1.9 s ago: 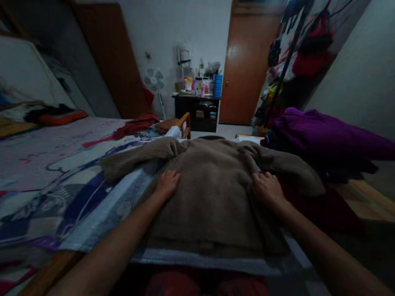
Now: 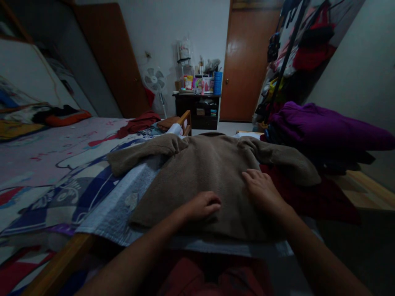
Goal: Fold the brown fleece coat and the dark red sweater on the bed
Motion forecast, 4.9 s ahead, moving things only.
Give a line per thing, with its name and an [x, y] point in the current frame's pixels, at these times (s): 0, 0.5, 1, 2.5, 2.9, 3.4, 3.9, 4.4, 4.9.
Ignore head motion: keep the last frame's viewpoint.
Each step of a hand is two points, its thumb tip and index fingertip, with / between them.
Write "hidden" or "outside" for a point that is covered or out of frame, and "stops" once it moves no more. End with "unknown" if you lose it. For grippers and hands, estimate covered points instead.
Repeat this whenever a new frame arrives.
brown fleece coat: [209, 181] [213, 177] [203, 177] [206, 171] [211, 168] [210, 169] [212, 168] stops
left hand: [220, 207]/[221, 206] [214, 179]/[210, 168] [190, 168]/[186, 160] [192, 149]/[185, 144] [200, 144]/[200, 140] [208, 149]/[206, 145] [209, 150]/[205, 145] unknown
right hand: [243, 187]/[241, 176] [225, 175]/[232, 169] [210, 161]/[214, 154] [222, 157]/[226, 153] [222, 158]/[226, 153] [210, 151]/[210, 148] [214, 145]/[218, 141] [222, 141]/[227, 139] [224, 147]/[229, 145]

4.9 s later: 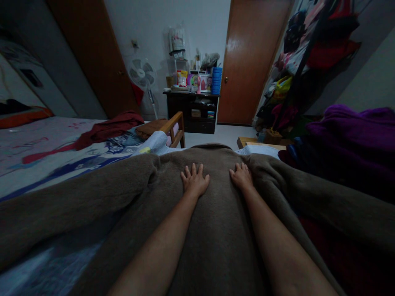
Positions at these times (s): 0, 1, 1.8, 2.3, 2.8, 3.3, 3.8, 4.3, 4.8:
brown fleece coat: [213, 206] [204, 203] [203, 202] [202, 201] [204, 204] [195, 222] [198, 248] [206, 264] [208, 282]
right hand: [230, 170]/[236, 164] [215, 177]/[218, 168] unknown

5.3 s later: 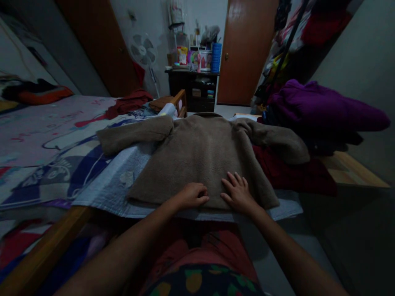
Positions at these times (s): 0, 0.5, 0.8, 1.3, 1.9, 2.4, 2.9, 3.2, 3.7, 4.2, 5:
left hand: [208, 199]/[204, 199] [214, 186]/[215, 179] [218, 187]/[216, 171] [182, 168]/[178, 158] unknown
right hand: [222, 193]/[222, 180] [242, 181]/[240, 172] [226, 177]/[223, 167] [223, 177]/[222, 169] [223, 178]/[222, 169] [223, 178]/[222, 169] [224, 179]/[222, 171] [257, 153]/[257, 144] [284, 145]/[283, 136] [237, 152]/[233, 149] [253, 190]/[246, 173]

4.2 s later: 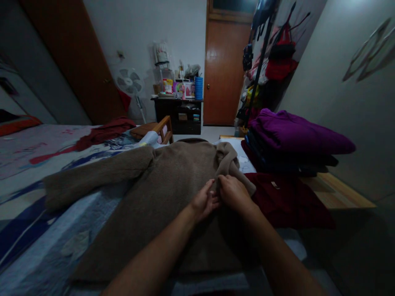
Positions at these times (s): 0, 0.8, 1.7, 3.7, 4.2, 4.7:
left hand: [213, 180]/[220, 181] [200, 182]/[201, 177] [203, 176]/[205, 174] [212, 177]/[212, 177] [213, 172]/[210, 168] [212, 168]/[209, 168]
right hand: [223, 187]/[219, 183] [246, 237]/[236, 212] [239, 228]/[227, 213] [213, 222]/[213, 205] stops

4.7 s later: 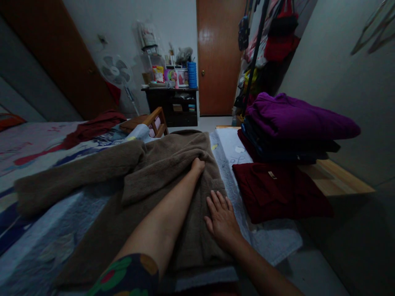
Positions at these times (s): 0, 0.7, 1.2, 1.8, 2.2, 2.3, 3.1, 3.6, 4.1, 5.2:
brown fleece coat: [168, 191] [164, 192] [170, 193] [171, 193] [172, 193] [173, 193] [172, 187] [171, 183] [171, 184] [168, 195]
left hand: [206, 160]/[204, 160] [216, 183]/[217, 175] [213, 186]/[215, 177] [173, 175]/[172, 159] [161, 172]/[168, 167] [163, 174]/[171, 168] [170, 192]/[177, 181] [169, 194]/[178, 182] [169, 194]/[178, 183] [142, 197]/[148, 188]
right hand: [207, 216]/[206, 198] [210, 223]/[207, 205] [215, 192]/[207, 186] [201, 168]/[205, 159] [201, 168]/[204, 162] [203, 168]/[204, 162] [197, 147]/[200, 142] [199, 145]/[200, 143] [198, 147]/[199, 141] [199, 177]/[203, 166]

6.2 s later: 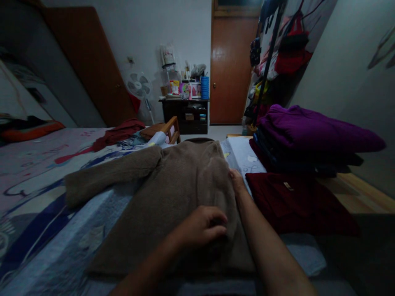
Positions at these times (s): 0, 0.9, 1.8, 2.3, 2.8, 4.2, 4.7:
brown fleece coat: [184, 199] [190, 196] [191, 193] [188, 196] [182, 202] stops
left hand: [223, 226]/[226, 223] [211, 157]/[211, 155] [216, 161]/[212, 154] [206, 225]/[212, 197] [191, 220]/[203, 208] unknown

